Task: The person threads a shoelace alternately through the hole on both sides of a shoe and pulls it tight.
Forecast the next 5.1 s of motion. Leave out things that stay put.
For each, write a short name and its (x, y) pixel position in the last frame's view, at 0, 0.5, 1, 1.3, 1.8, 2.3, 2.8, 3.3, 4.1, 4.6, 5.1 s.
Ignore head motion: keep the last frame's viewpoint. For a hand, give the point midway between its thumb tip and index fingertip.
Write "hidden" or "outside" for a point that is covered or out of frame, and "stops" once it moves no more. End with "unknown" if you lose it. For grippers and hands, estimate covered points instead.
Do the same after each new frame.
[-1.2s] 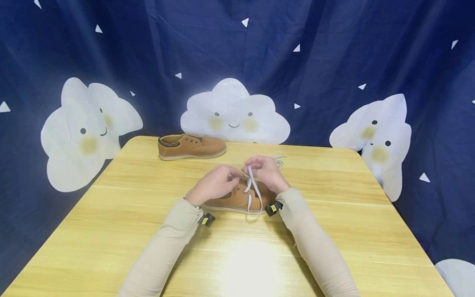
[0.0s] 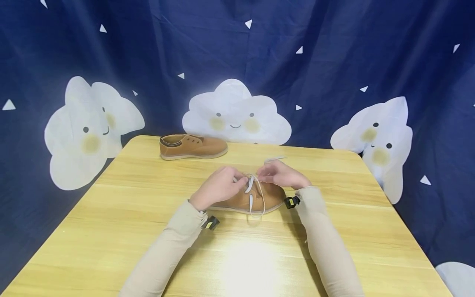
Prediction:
white shoelace: (252, 186) (253, 187) (250, 185) (249, 185) (248, 185) (247, 184) (248, 185) (248, 185) (237, 181) (248, 185) (248, 185)
left hand: (246, 181) (244, 195) (242, 207) (241, 214) (237, 224) (234, 228) (227, 225) (222, 218) (234, 207) (235, 183) (237, 190)
right hand: (258, 178) (260, 182) (258, 173) (253, 167) (261, 190) (261, 194) (261, 193) (260, 192) (234, 208) (246, 179) (249, 176)

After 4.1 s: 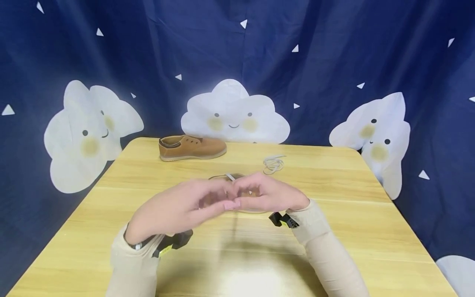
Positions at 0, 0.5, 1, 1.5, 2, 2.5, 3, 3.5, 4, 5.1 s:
white shoelace: (235, 180) (246, 183) (247, 184) (247, 188) (247, 188) (247, 189) (247, 189) (246, 185) stops
left hand: (231, 205) (234, 182) (236, 189) (235, 189) (234, 189) (235, 188) (238, 192) (234, 196) (226, 207) (222, 215)
right hand: (232, 207) (244, 178) (248, 175) (244, 183) (240, 186) (241, 185) (240, 183) (245, 175) (256, 193) (256, 189)

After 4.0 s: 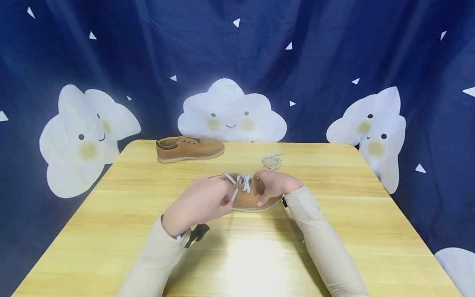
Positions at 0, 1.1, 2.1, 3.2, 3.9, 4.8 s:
left hand: (222, 206) (219, 215) (232, 196) (231, 190) (227, 197) (223, 217)
right hand: (254, 192) (253, 188) (237, 185) (237, 184) (240, 172) (254, 192)

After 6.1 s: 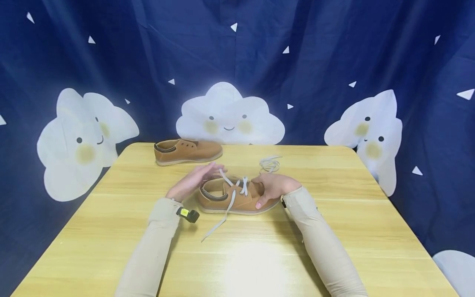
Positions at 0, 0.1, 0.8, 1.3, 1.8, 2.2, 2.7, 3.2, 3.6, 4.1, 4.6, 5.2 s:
left hand: (218, 165) (217, 161) (216, 149) (232, 154) (231, 176) (230, 175) (230, 175) (231, 174) (229, 175) (224, 163) (214, 158) (227, 171)
right hand: (252, 193) (252, 193) (248, 187) (230, 162) (238, 158) (236, 180) (233, 185) (233, 185) (235, 186) (244, 186) (248, 199) (247, 200)

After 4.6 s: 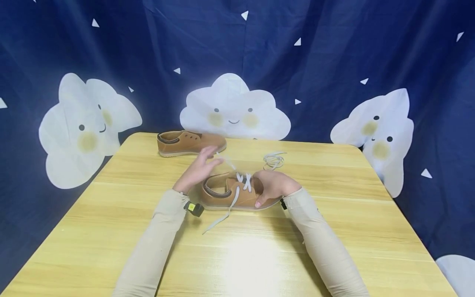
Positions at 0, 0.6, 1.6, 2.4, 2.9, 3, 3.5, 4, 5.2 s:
brown leather shoe: (242, 192) (240, 196) (240, 196) (240, 196) (242, 195) (244, 194) (267, 186) (300, 184) (315, 189)
white shoelace: (240, 181) (241, 184) (241, 186) (241, 187) (243, 186) (245, 185) (269, 178) (303, 177) (317, 182)
left hand: (218, 152) (232, 166) (219, 167) (209, 204) (212, 203) (214, 201) (236, 192) (269, 186) (254, 175)
right hand: (252, 195) (251, 196) (258, 191) (273, 194) (273, 194) (276, 192) (298, 186) (330, 186) unknown

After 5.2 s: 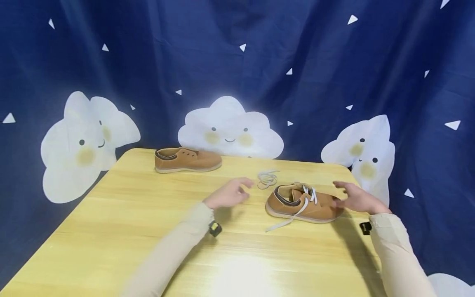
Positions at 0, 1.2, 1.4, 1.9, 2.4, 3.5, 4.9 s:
brown leather shoe: (188, 161) (188, 161) (188, 161) (189, 161) (195, 169) (218, 210) (228, 219)
left hand: (249, 190) (143, 169) (144, 167) (145, 166) (151, 171) (176, 215) (186, 225)

